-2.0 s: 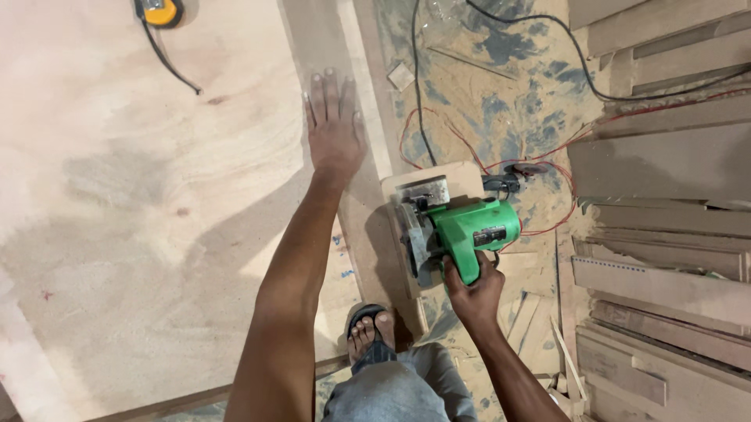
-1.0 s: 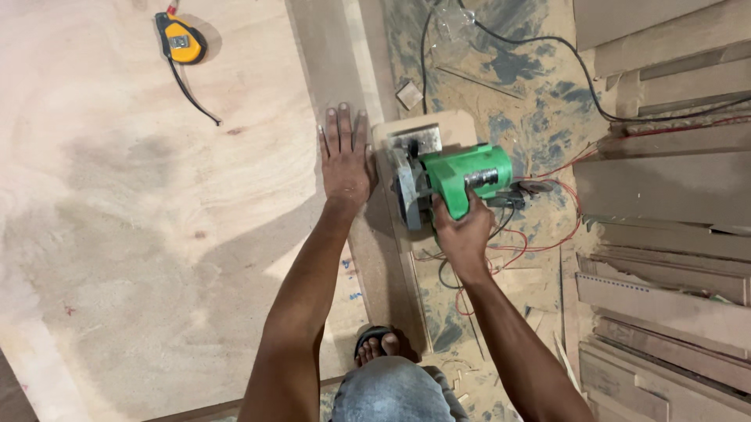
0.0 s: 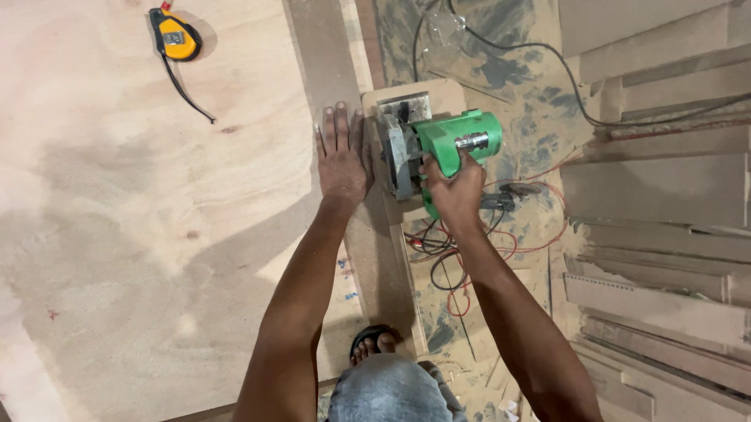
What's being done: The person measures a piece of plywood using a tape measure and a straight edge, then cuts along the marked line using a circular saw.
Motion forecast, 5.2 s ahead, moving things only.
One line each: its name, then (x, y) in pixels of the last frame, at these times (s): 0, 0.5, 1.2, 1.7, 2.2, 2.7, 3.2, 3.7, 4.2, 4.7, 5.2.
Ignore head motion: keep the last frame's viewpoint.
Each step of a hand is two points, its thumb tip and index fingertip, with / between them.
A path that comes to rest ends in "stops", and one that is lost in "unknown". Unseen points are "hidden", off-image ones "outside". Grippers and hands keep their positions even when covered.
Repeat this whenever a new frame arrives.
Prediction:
green circular saw: (435, 142) (444, 193) (433, 132) (426, 107) (419, 66) (415, 39) (412, 29) (414, 24) (430, 99) (435, 147) (420, 59)
left hand: (367, 148)/(358, 113) (345, 59)/(337, 18) (345, 51)/(336, 8) (345, 52)/(335, 9) (346, 52)/(336, 11) (346, 50)/(337, 10) (346, 52)/(337, 9) (346, 48)/(337, 5) (344, 49)/(336, 8) (336, 14)/outside (336, 7)/outside
right hand: (429, 158)/(429, 155) (442, 226)/(449, 223) (426, 159)/(432, 165) (422, 134)/(430, 137) (418, 94)/(432, 86) (412, 63)/(424, 61) (411, 50)/(416, 48) (412, 46)/(418, 45) (425, 126)/(428, 125) (431, 175)/(436, 176) (416, 85)/(421, 90)

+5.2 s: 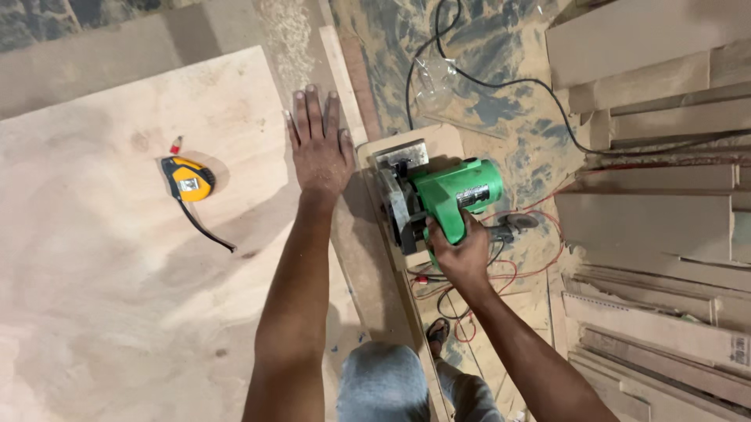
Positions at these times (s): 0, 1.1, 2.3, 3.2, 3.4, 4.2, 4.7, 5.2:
green circular saw: (434, 193) (405, 85) (387, 23) outside outside outside outside outside
black power cord: (408, 88) (408, 88) (408, 88) (408, 88) (408, 88) (408, 88) (408, 88) outside
left hand: (343, 133)/(331, 94) (344, 133)/(330, 94) (344, 137)/(329, 93) (343, 132)/(328, 93) (345, 135)/(332, 97) (349, 137)/(335, 105) (353, 119)/(330, 87) outside
right hand: (432, 222)/(437, 222) (403, 105)/(409, 105) (383, 31)/(389, 34) outside outside outside outside outside

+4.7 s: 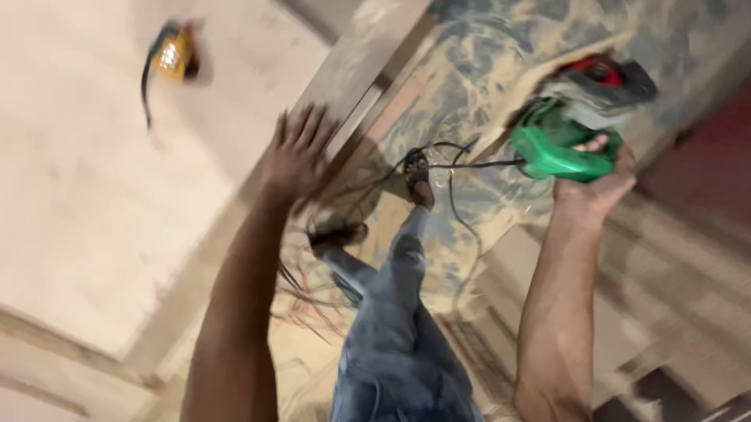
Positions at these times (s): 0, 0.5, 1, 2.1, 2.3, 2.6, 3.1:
green circular saw: (577, 117) (614, 59) outside outside outside outside outside
black power cord: (452, 166) (490, 153) (646, 44) outside outside outside outside
left hand: (325, 153)/(335, 119) (538, 176)/(526, 152) (684, 25)/(659, 20) outside outside outside outside
right hand: (624, 147)/(612, 144) (707, 51)/(687, 55) outside outside outside outside outside

